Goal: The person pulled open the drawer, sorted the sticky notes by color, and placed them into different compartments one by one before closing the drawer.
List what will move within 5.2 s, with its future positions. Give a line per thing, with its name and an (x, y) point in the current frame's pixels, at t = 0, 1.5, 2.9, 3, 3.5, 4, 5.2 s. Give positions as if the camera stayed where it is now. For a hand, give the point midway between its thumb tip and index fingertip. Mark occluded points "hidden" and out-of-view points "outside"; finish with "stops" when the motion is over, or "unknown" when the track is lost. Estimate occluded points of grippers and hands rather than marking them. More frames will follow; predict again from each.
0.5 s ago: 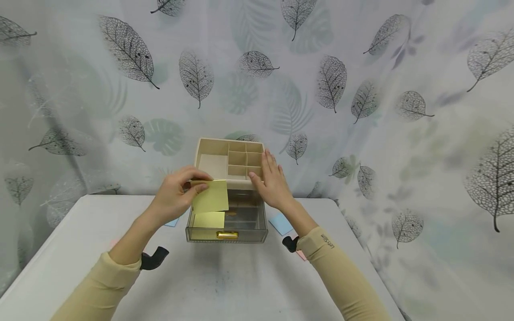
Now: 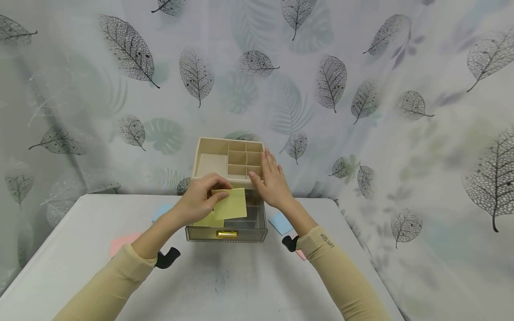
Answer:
yellow sticky note pad: (230, 204) (243, 217) stops
left hand: (232, 193) (246, 212) (245, 212) (244, 210) (235, 213) (229, 229) (226, 238)

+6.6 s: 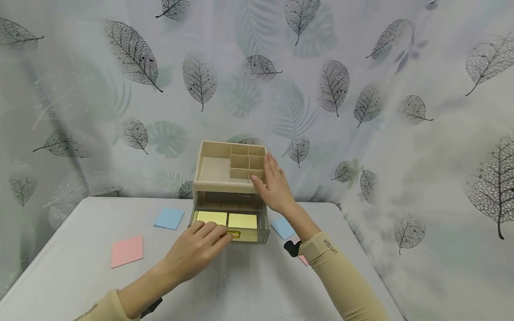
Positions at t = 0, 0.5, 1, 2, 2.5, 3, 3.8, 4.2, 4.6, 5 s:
clear drawer with gold handle: (230, 231) (231, 225) (231, 217) (231, 202) stops
left hand: (229, 237) (230, 231) (232, 222) (233, 206) (232, 199) (232, 202) (234, 220) stops

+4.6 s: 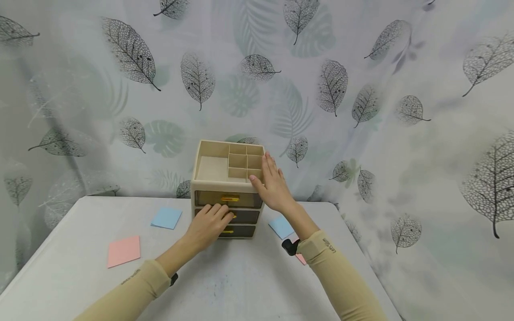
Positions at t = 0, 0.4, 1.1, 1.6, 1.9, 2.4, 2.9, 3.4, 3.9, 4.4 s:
clear drawer with gold handle: (232, 216) (232, 217) (231, 221) (231, 226) (229, 228) (229, 235) (227, 241) (227, 245) stops
left hand: (231, 218) (231, 217) (231, 224) (230, 230) (231, 234) (229, 243) (229, 251) (228, 257) stops

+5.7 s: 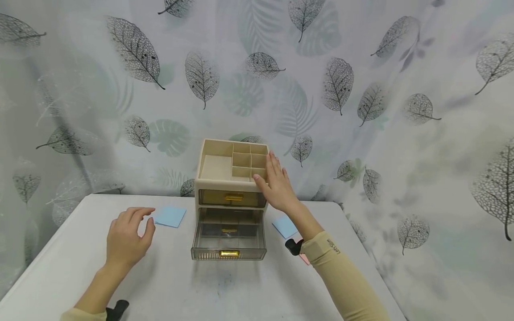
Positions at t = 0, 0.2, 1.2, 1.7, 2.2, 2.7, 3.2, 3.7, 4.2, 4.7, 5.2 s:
pink sticky note pad: (130, 251) (130, 251) (130, 251) (133, 249) (133, 249) (131, 250) (131, 251) (131, 252) (141, 247) (149, 237) (168, 228)
left hand: (153, 215) (149, 218) (140, 238) (142, 242) (141, 242) (140, 238) (139, 236) (140, 240) (145, 231) (150, 220) (165, 211)

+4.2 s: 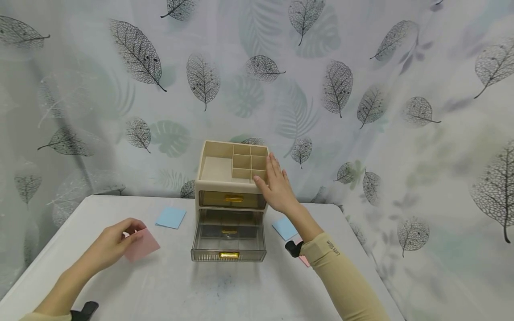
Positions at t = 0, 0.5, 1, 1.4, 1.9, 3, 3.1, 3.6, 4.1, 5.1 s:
pink sticky note pad: (141, 246) (150, 236) (166, 226) (184, 219) (206, 217) (239, 233) (240, 234) (247, 239) stops
left hand: (145, 232) (150, 221) (165, 212) (183, 207) (207, 205) (246, 222) (247, 224) (256, 229) (258, 231) (257, 234)

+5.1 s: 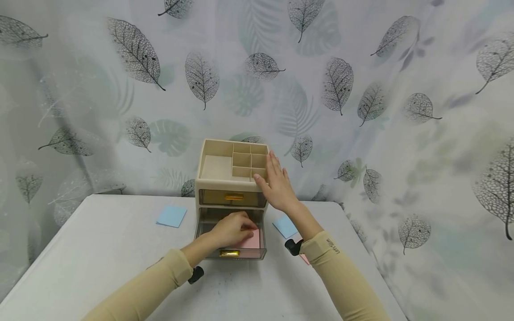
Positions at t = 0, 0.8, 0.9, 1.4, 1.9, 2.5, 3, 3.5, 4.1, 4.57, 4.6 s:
left hand: (257, 233) (256, 235) (256, 235) (256, 230) (252, 219) (219, 186) (205, 169) (209, 168) unknown

